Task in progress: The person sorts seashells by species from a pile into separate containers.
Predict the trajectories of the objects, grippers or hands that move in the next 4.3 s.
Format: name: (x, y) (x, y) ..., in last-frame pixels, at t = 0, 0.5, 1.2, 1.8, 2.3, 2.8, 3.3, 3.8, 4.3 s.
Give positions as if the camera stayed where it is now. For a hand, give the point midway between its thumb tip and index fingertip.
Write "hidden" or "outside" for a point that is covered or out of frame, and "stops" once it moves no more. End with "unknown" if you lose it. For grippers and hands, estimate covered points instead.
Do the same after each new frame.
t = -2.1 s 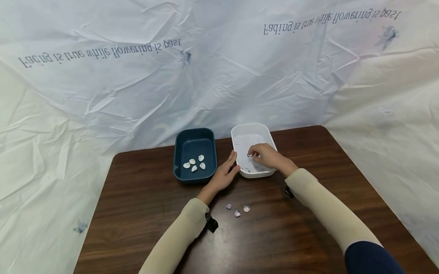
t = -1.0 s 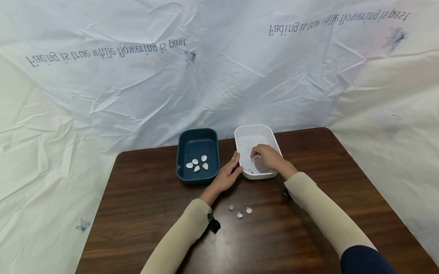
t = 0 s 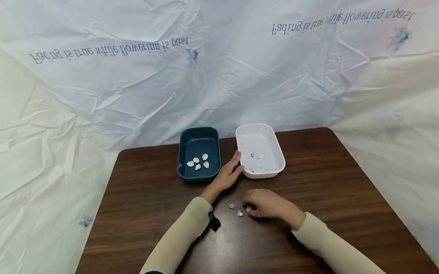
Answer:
pale pinkish seashell: (249, 209) (249, 210) (250, 205) (251, 194) (251, 185) (252, 167) (249, 159) hidden hidden
right hand: (249, 212) (249, 213) (249, 209) (250, 197) (251, 187) (252, 169) (248, 159) stops

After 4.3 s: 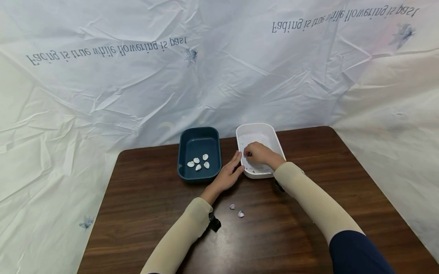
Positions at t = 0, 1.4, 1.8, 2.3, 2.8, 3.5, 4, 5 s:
white and purple seashell: (241, 214) (241, 214) (241, 214) (241, 214) (241, 214) (241, 214) (242, 211) (251, 185)
right hand: (247, 159) (244, 174) (240, 195) (239, 213) (239, 219) (241, 220) (240, 216) (250, 187)

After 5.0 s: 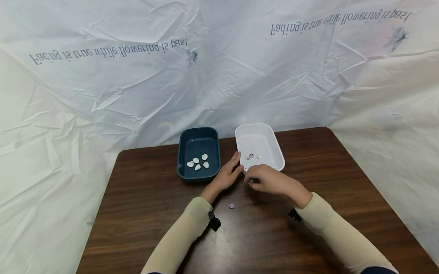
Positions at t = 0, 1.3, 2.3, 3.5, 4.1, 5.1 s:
white and purple seashell: (250, 183) (251, 160) stops
small purple seashell: (232, 206) (232, 206) (232, 206) (232, 206) (232, 206) (245, 192)
right hand: (249, 186) (252, 161) (251, 162) (233, 208) (233, 211) (244, 194)

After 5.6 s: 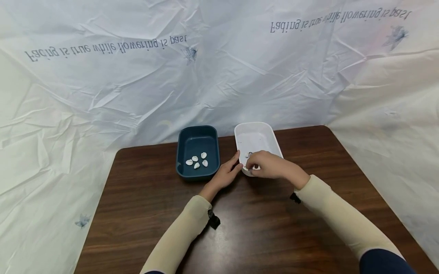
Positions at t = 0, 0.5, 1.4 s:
small purple seashell: (250, 170) (257, 157) (256, 158)
right hand: (250, 172) (258, 158) (257, 160)

